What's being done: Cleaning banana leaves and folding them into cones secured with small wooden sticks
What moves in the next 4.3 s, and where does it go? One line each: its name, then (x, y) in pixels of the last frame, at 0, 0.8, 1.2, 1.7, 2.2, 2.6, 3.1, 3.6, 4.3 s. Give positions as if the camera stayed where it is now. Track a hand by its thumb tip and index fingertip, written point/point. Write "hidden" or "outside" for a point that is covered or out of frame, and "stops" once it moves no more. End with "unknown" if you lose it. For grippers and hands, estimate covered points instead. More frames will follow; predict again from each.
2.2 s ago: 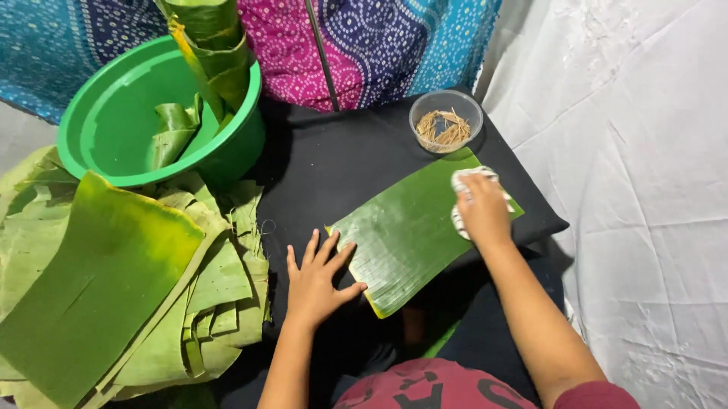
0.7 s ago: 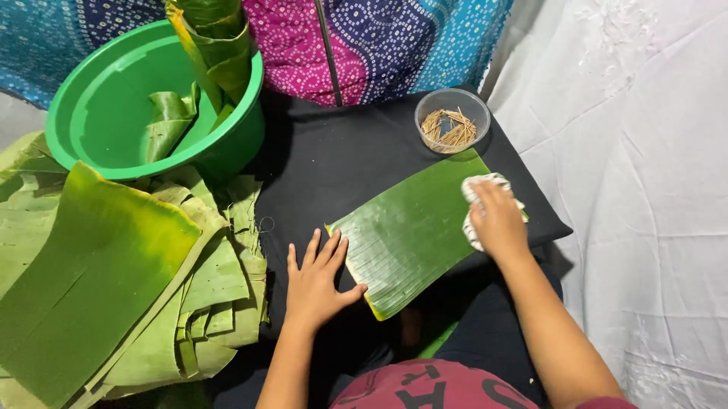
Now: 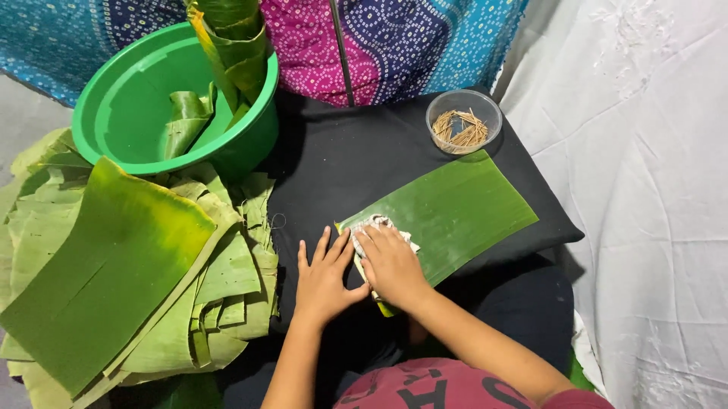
glossy banana leaf piece: (438, 227) (428, 228) (433, 232) (424, 239) (422, 245) (428, 239) (420, 243) (430, 238) (420, 243)
white checkered cloth: (378, 236) (497, 187) (369, 217) (410, 203) (460, 197) (391, 235) (489, 207) (381, 240) (508, 192)
left hand: (368, 286)/(354, 240) (384, 311)/(398, 260) (375, 302)/(387, 272) (366, 308)/(387, 275) (369, 313)/(383, 268) (368, 305)/(377, 265) (366, 304)/(376, 269) (367, 303)/(372, 263) (365, 300)/(377, 277)
right hand: (363, 263)/(357, 232) (482, 193)/(489, 169) (368, 236)/(356, 215) (408, 211)/(399, 191) (443, 199)/(449, 173) (387, 247)/(379, 222) (475, 204)/(482, 180) (378, 252)/(370, 226) (502, 194)/(500, 173)

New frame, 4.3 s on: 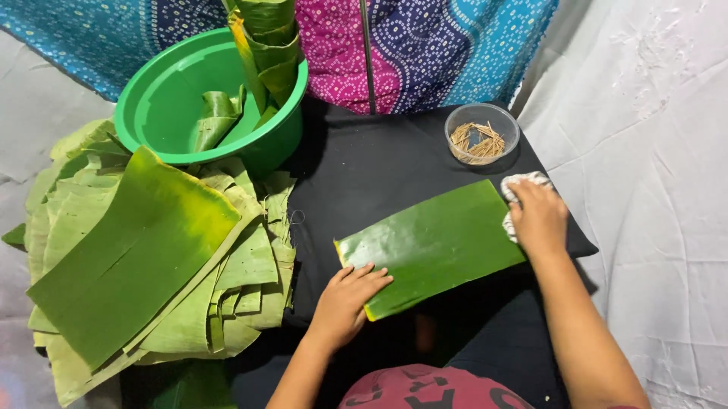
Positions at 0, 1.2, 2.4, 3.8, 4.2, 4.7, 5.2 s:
glossy banana leaf piece: (432, 248) (418, 229) (420, 230) (416, 234) (418, 234) (420, 237) (412, 239)
white checkered cloth: (523, 195) (554, 200) stops
small wooden stick: hidden hidden hidden (418, 205) (420, 207) (421, 208) (412, 219)
left hand: (376, 300)/(389, 278) (345, 250)/(348, 225) (358, 250)/(362, 236) (364, 256)/(365, 237) (367, 255)/(368, 238) (368, 256)/(369, 238) (365, 257)/(360, 234)
right hand: (515, 206)/(514, 185) (506, 174)/(510, 162) (476, 135)/(474, 131) (425, 216)/(421, 212) (426, 217)/(424, 212) (428, 218)/(425, 213) (417, 222)/(414, 220)

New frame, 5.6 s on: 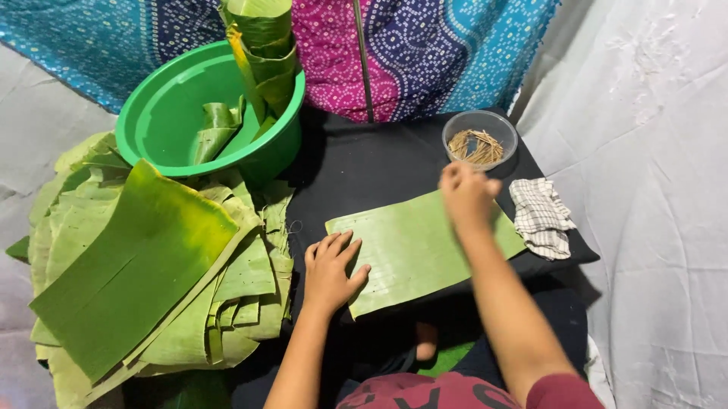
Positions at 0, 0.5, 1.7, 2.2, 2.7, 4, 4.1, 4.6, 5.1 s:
glossy banana leaf piece: (419, 248) (424, 233) (379, 232) (392, 241) (399, 258) (380, 266) (383, 267) (385, 265) (365, 230)
left hand: (368, 267)/(361, 243) (354, 256)/(326, 231) (345, 269)/(329, 232) (334, 265)/(346, 238) (351, 284)/(354, 240) (352, 296)/(344, 267) (353, 293)/(342, 267) (350, 290)/(348, 274) (335, 259)/(337, 252)
right hand: (450, 175)/(451, 176) (359, 295)/(361, 263) (363, 253)/(361, 248) (386, 257)/(371, 244) (405, 247)/(391, 240) (407, 250)/(389, 225) (400, 237)/(387, 222) (400, 221)/(400, 219) (403, 249)/(394, 231)

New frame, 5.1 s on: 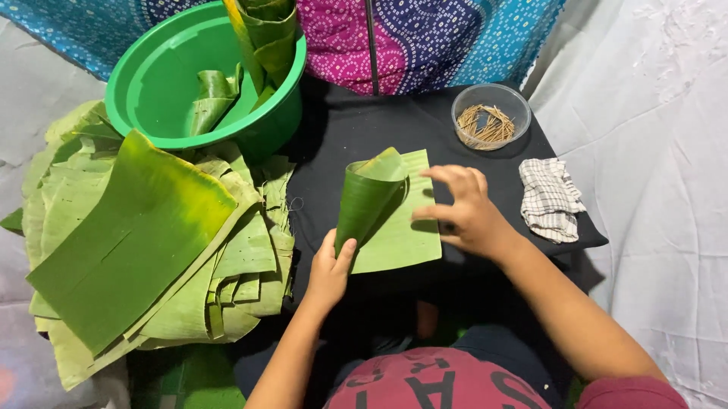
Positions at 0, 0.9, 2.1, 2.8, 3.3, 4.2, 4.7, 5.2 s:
glossy banana leaf piece: (381, 210) (410, 222) (435, 208) (440, 227) (423, 219) (412, 212) (375, 188) (363, 205)
small wooden stick: hidden hidden hidden hidden hidden hidden (436, 159) (397, 223)
thin banana leaf strip: hidden hidden hidden (475, 158) (552, 146) (542, 152) stops
left hand: (350, 239)/(352, 232) (402, 252)/(366, 192) (424, 251)/(457, 186) (414, 263)/(422, 243) (400, 256)/(402, 237) (391, 194)/(387, 157) (371, 209)/(372, 194) (375, 230)/(369, 215)
right hand: (422, 231)/(413, 212) (422, 225)/(426, 212) (456, 192)/(461, 201) (515, 121)/(507, 122) (641, 117)/(641, 107) (482, 138)/(484, 136) (452, 164)/(450, 163) (413, 230)/(416, 231)

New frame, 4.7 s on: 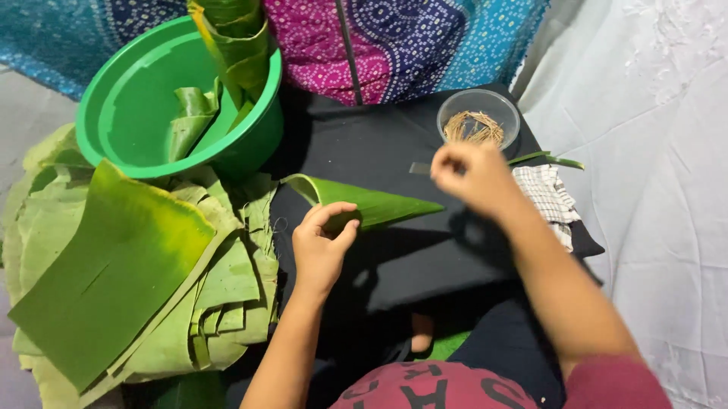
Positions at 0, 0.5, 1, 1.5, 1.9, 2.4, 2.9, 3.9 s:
glossy banana leaf piece: (358, 203) (345, 224) (338, 228) (343, 229) (354, 232) (359, 232) (360, 231) (349, 232)
small wooden stick: (421, 169) (382, 241) (379, 241) (377, 245) (389, 248) (387, 245) (382, 239) hidden
left hand: (355, 226)/(355, 210) (359, 248)/(352, 234) (359, 249)/(354, 240) (364, 250)/(360, 232) (380, 253)/(369, 227) (380, 252)/(370, 225) (373, 246)/(359, 219) (373, 266)/(363, 210)
right hand: (437, 173)/(435, 173) (398, 248)/(401, 249) (394, 250)/(397, 251) (384, 247)/(386, 244) (394, 246)/(393, 247) (391, 245)/(390, 246) (379, 246)/(387, 238) (384, 270)/(379, 228)

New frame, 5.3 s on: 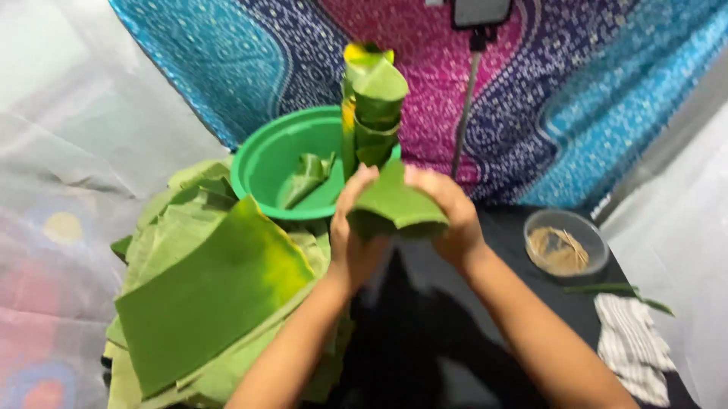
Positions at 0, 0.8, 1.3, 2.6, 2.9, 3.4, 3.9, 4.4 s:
glossy banana leaf piece: (396, 204) (376, 73) hidden hidden hidden hidden hidden hidden
white checkered cloth: (631, 347) (631, 347) (631, 347) (631, 347) (631, 347) (609, 309) (434, 314) (520, 292)
pale green banana leaf piece: hidden hidden hidden (259, 352) (385, 328) (480, 329) (501, 337) (491, 343)
dark banana leaf with yellow patch: (210, 298) (210, 298) (199, 273) (212, 245) (226, 239) (220, 249) stops
left hand: (397, 220)/(373, 174) (358, 107)/(338, 65) (257, 318)/(256, 301) (220, 294)/(227, 293) (242, 306)/(246, 301) (429, 370)/(436, 346) (420, 353)/(413, 312) (426, 358)/(415, 314)
right hand: (402, 208)/(406, 175) (378, 117)/(394, 71) (306, 291)/(276, 288) (300, 338)/(307, 341) (466, 334)/(472, 333) (583, 340)/(600, 306) (433, 335)/(435, 301) (524, 308)/(516, 289)

